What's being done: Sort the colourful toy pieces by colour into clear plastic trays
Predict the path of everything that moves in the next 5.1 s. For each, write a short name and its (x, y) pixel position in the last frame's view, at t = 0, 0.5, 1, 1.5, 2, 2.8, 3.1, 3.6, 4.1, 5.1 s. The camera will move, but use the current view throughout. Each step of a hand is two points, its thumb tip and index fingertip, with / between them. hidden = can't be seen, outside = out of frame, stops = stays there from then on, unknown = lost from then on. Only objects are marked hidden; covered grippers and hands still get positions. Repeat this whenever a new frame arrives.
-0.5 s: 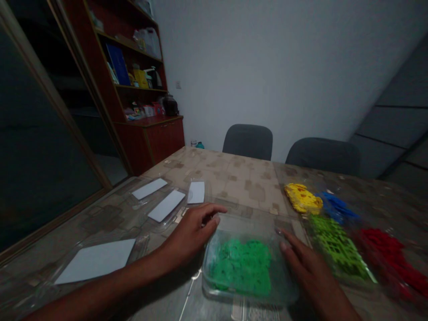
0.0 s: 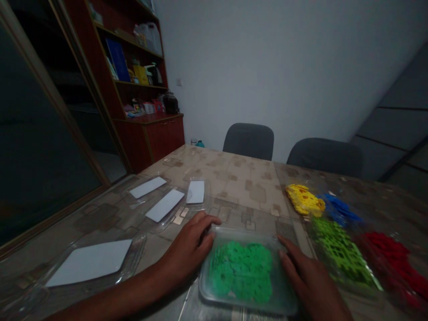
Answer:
clear plastic lid: (247, 266) (247, 267) (244, 266) (242, 266) (245, 268) (249, 274) (250, 268) (245, 274) (252, 276) (246, 266)
clear tray of dark green toy pieces: (244, 273) (244, 273) (243, 272) (242, 270) (244, 273) (249, 278) (250, 273) (248, 279) (250, 280) (242, 273)
left hand: (214, 232)/(223, 227) (221, 229)/(221, 232) (221, 229)/(221, 231) (218, 232)/(225, 229) (214, 235)/(230, 231) (246, 312)/(245, 244) (240, 319)/(250, 252) outside/(246, 253) outside/(244, 249) (213, 227)/(217, 221)
right hand: (281, 252)/(271, 239) (281, 247)/(267, 237) (270, 233)/(268, 250) (270, 231)/(264, 245) (271, 231)/(262, 248) (271, 232)/(260, 245) (281, 241)/(269, 230) (269, 255)/(259, 232) (275, 268)/(263, 244) (280, 249)/(270, 238)

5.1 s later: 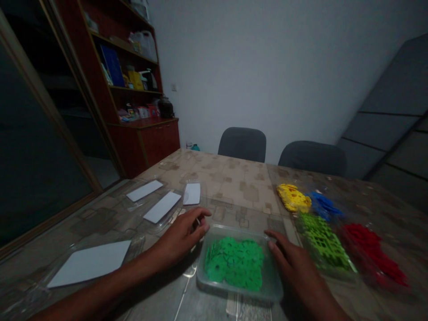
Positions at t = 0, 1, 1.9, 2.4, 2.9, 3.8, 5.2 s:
clear plastic lid: (239, 257) (236, 260) outside outside outside outside outside
clear tray of dark green toy pieces: (236, 264) (236, 267) outside outside outside outside outside
clear tray of lime green lattice pieces: (324, 243) (324, 243) (324, 243) (324, 243) (324, 243) (328, 242) (310, 241)
left hand: (209, 225)/(213, 219) (227, 309)/(235, 235) outside/(413, 270) outside outside (326, 268)/(332, 262) (304, 260)/(314, 260)
right hand: (270, 242)/(262, 234) (240, 311)/(239, 238) unknown

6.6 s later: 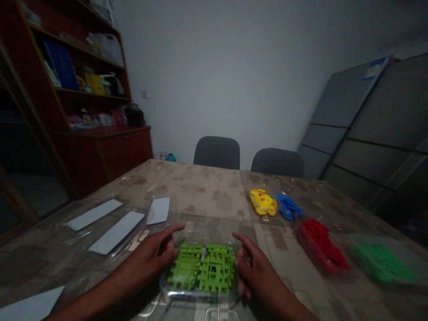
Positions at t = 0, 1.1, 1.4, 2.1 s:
clear tray of lime green lattice pieces: (203, 269) (205, 276) (213, 275) (215, 273)
left hand: (180, 246)/(185, 228) (177, 251)/(185, 238) (144, 237)/(155, 228) (119, 240)/(134, 212)
right hand: (229, 254)/(230, 235) (234, 255)/(232, 242) stops

